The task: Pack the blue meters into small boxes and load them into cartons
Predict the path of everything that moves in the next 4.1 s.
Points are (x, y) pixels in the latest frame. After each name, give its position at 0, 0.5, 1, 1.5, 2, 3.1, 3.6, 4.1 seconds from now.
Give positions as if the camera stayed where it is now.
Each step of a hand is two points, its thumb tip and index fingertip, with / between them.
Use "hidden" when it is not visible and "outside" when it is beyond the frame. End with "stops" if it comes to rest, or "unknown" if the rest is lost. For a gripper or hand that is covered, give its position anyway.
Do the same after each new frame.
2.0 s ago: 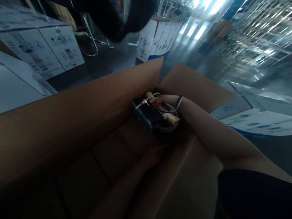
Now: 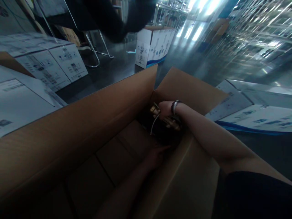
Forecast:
blue meter with brass fitting and cable: (161, 123) (161, 127) (162, 130) (163, 134) (159, 129) hidden hidden hidden
small brown cardboard box: (160, 130) (159, 131) (158, 133) (161, 133) (157, 129) (164, 123) stops
left hand: (166, 152)/(172, 146) (166, 152)/(171, 147) (160, 152)/(166, 148) (158, 141)/(158, 130) (143, 168)/(147, 153) (160, 124)/(165, 119) (143, 120)/(144, 118) (150, 120)/(157, 112)

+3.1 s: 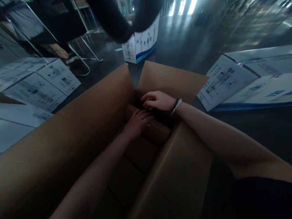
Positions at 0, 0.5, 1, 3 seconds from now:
small brown cardboard box: (149, 123) (150, 124) (151, 124) (121, 162)
large open carton: (128, 149) (128, 149) (128, 149) (92, 211)
left hand: (148, 124)/(153, 117) (131, 123)/(133, 119) (138, 120)/(144, 111) outside
right hand: (145, 105)/(139, 103) (149, 115)/(149, 116) unknown

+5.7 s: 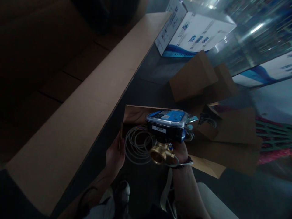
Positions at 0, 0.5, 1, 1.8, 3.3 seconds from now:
blue meter with brass fitting and cable: (166, 132) (152, 137) (136, 139) hidden hidden
small brown cardboard box: (144, 133) (144, 131) (147, 135) (150, 137) (115, 129)
blue meter with brass fitting and cable: (208, 120) (208, 120) (208, 120) (208, 120) (172, 145)
small brown cardboard box: (203, 123) (203, 123) (203, 123) (203, 123) (177, 142)
left hand: (123, 140)/(123, 133) (121, 139)/(122, 129) (124, 141)/(121, 126) (125, 149)/(126, 140) (155, 142)/(151, 126)
right hand: (171, 122)/(150, 125) (154, 138)/(152, 130) (142, 142)/(135, 137) (172, 146)/(168, 138) (171, 158)/(173, 159)

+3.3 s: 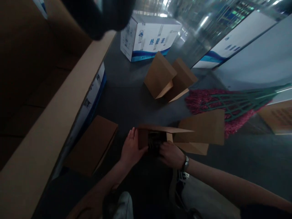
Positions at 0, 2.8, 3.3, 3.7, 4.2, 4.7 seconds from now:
blue meter with brass fitting and cable: (156, 142) hidden hidden (150, 148) hidden hidden
small brown cardboard box: (156, 139) hidden (148, 140) (150, 144) (149, 150) (146, 144)

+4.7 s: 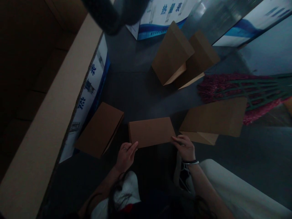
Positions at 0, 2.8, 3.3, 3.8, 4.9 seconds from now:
small brown cardboard box: (151, 132) (138, 135) stops
blue meter with brass fitting and cable: hidden (225, 97) (204, 106) (187, 114) hidden
small brown cardboard box: (212, 122) (176, 111) (175, 111) (176, 107) (183, 117)
left hand: (135, 148)/(138, 143) (163, 111)/(158, 105) (163, 111)/(157, 105) (164, 111)/(158, 103) (166, 117)/(161, 112)
right hand: (173, 141)/(172, 138) (219, 96)/(203, 96) unknown

